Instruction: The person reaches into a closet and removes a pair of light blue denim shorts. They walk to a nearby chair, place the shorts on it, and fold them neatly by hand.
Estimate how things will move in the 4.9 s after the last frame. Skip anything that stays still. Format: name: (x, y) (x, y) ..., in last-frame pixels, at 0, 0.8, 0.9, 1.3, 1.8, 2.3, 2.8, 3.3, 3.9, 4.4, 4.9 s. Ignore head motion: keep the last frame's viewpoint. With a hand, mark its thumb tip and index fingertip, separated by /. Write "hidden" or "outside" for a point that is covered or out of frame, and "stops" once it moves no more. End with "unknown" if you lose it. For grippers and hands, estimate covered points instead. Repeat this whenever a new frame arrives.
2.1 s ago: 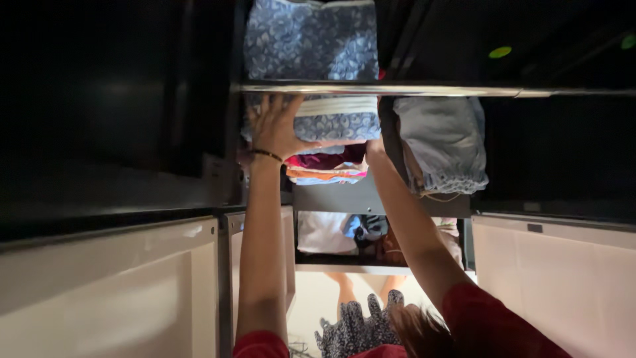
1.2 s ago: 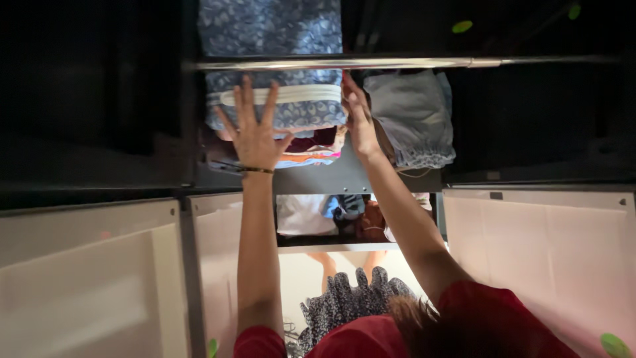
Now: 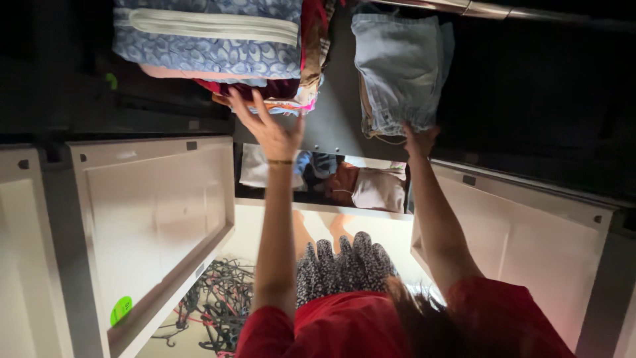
light blue elastic-waist denim shorts stack: (400, 75) (400, 75) (400, 75) (400, 75) (400, 75) (400, 75) (400, 80) (393, 100) (346, 175) (285, 212) (300, 198)
left hand: (303, 110)/(254, 92) (314, 177)/(278, 163) (313, 193)/(285, 181) (290, 254)/(276, 247) (310, 329)/(301, 321) (341, 242)/(334, 232) (386, 108)/(369, 97) (374, 128)/(359, 133) (331, 217)/(313, 189) (315, 245)/(304, 237) (325, 211)/(311, 221)
right hand: (401, 123)/(432, 118) (380, 150)/(398, 132) (369, 158)/(382, 141) (332, 206)/(329, 200) (331, 235)/(327, 230) (422, 119)/(431, 119) (424, 108)/(419, 106) (411, 129)/(408, 125) (367, 204)/(366, 193) (329, 204)/(319, 183) (329, 180)/(331, 177)

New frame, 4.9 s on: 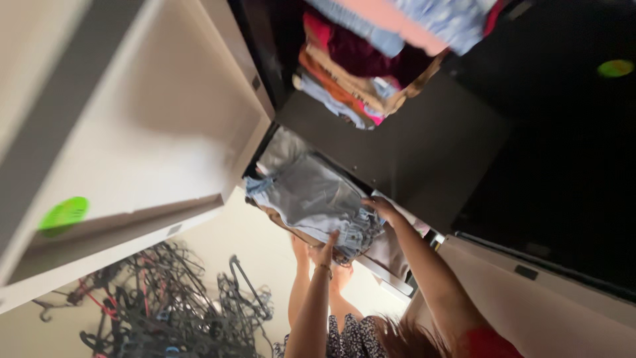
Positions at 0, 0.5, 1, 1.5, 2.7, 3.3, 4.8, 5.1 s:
blue floral garment with white band: (447, 18) (447, 18) outside (502, 63) (493, 90) (493, 90) (493, 90) hidden
folded pink garment: (393, 22) (393, 22) (393, 22) (393, 22) outside outside (439, 119) (435, 123)
left hand: (337, 231)/(313, 236) (324, 87)/(313, 75) outside outside (331, 31)/(337, 19) outside (397, 145)/(425, 117) (396, 141)/(429, 122)
right hand: (359, 200)/(359, 199) (511, 8)/(495, 11) outside (500, 126)/(493, 119) (464, 37)/(457, 33) outside (446, 139)/(445, 140) (448, 146)/(456, 152)

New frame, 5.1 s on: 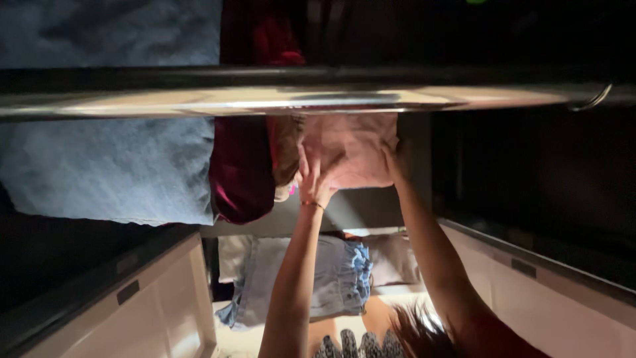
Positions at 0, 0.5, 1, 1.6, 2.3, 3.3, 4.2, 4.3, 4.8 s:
folded pink garment: (350, 144) (353, 147) (354, 146) (349, 128) (350, 133) (343, 133) (348, 141) (345, 149) (330, 231)
folded blue denim garment: (109, 134) (109, 134) (109, 134) (109, 134) (109, 134) (109, 134) (109, 134) (109, 134) (85, 104)
left hand: (327, 183)/(342, 152) (330, 154)/(348, 120) (337, 166)/(355, 138) (324, 155)/(343, 137) (320, 162)/(337, 139) (249, 163)/(255, 149) (229, 230)/(224, 223) (188, 249)/(181, 237) (49, 191)/(89, 191)
right hand: (380, 146)/(393, 143) (377, 148)/(394, 141) (380, 148)/(402, 124) (370, 134)/(388, 109) (370, 137)/(391, 109) (357, 161)/(379, 129) (364, 170)/(392, 129) (364, 160)/(397, 124) (138, 157)/(169, 147)

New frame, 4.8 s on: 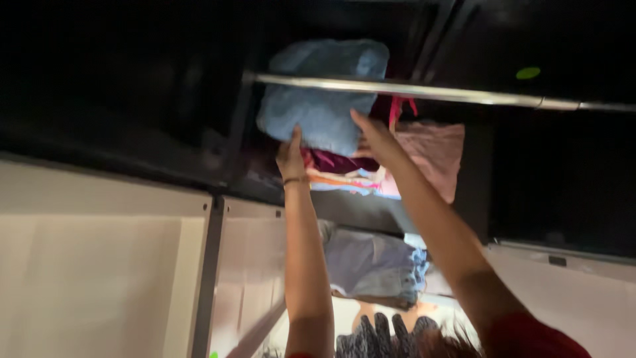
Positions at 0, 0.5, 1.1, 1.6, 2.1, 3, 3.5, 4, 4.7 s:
folded blue denim garment: (323, 97) (324, 99) (472, 143) (428, 153) (426, 158) (423, 158) (427, 144) (432, 140) (432, 140)
burgundy velvet, red and tan clothes bundle: (343, 161) (343, 161) (343, 161) (343, 161) (343, 161) (343, 161) (343, 161) (343, 161) (330, 117)
left hand: (300, 130)/(303, 138) (312, 147)/(310, 136) (347, 156)/(314, 136) (395, 200)/(391, 184) (403, 183)/(421, 159) (401, 155)/(390, 169) (399, 150)/(393, 161) (374, 188)/(375, 183) (321, 154)/(330, 163)
right hand: (352, 114)/(348, 121) (349, 109)/(335, 104) (498, 167)/(485, 151) (446, 168)/(438, 167) (444, 178)/(448, 169) (443, 163)/(449, 158) (443, 159)/(454, 156) (418, 150)/(423, 141) (365, 108)/(380, 91)

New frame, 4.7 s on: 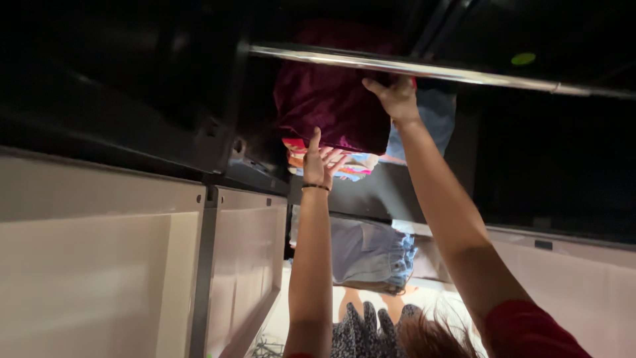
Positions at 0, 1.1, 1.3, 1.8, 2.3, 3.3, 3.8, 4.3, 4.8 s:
folded grey-blue denim garment: hidden hidden hidden hidden (396, 125) (396, 125) (396, 125) (369, 124) (365, 124)
burgundy velvet, red and tan clothes bundle: (333, 94) (340, 87) (337, 92) (338, 93) (342, 80) (340, 66) (345, 61) (343, 58) (342, 56)
left hand: (317, 135)/(325, 145) (376, 149)/(349, 103) (365, 135)/(367, 94) (379, 132)/(404, 103) (366, 138)/(386, 86) (355, 129)/(374, 81) (334, 115)/(357, 68) (328, 93)/(351, 65) (336, 85)/(355, 64)
right hand: (366, 86)/(381, 68) (357, 78)/(359, 69) (379, 84)/(389, 80) (391, 121)/(381, 122) (385, 105)/(380, 105) (383, 80)/(381, 87) (396, 99)/(387, 98) (340, 120)/(330, 128) (340, 115)/(338, 121)

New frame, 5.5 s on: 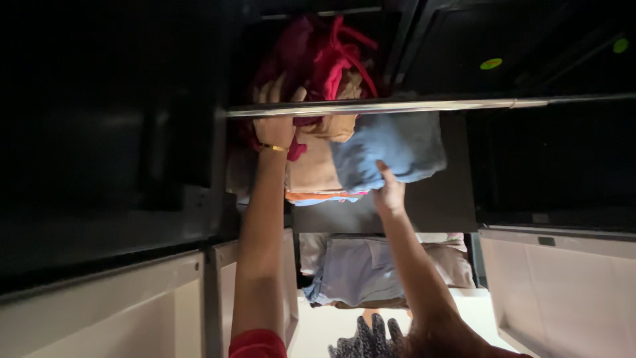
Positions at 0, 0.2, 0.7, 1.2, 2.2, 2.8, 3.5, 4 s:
folded grey-blue denim garment: (388, 149) (430, 152) (423, 122) (418, 130) (406, 143) (408, 137) stops
burgundy velvet, red and tan clothes bundle: (313, 82) (321, 105) (317, 128) (320, 146) stops
left hand: (299, 96)/(302, 84) (322, 130)/(335, 117) (338, 184)/(347, 157) (411, 159)/(418, 135) (384, 160)/(390, 142) (388, 203)/(379, 183) (357, 204)/(352, 196) (331, 210)/(313, 209)
right hand: (380, 165)/(382, 153) (423, 176)/(423, 167) (413, 149)/(413, 142) (403, 156)/(396, 158) (400, 133)/(406, 123) (405, 179)/(423, 168) (364, 174)/(361, 175) (366, 181)/(365, 180)

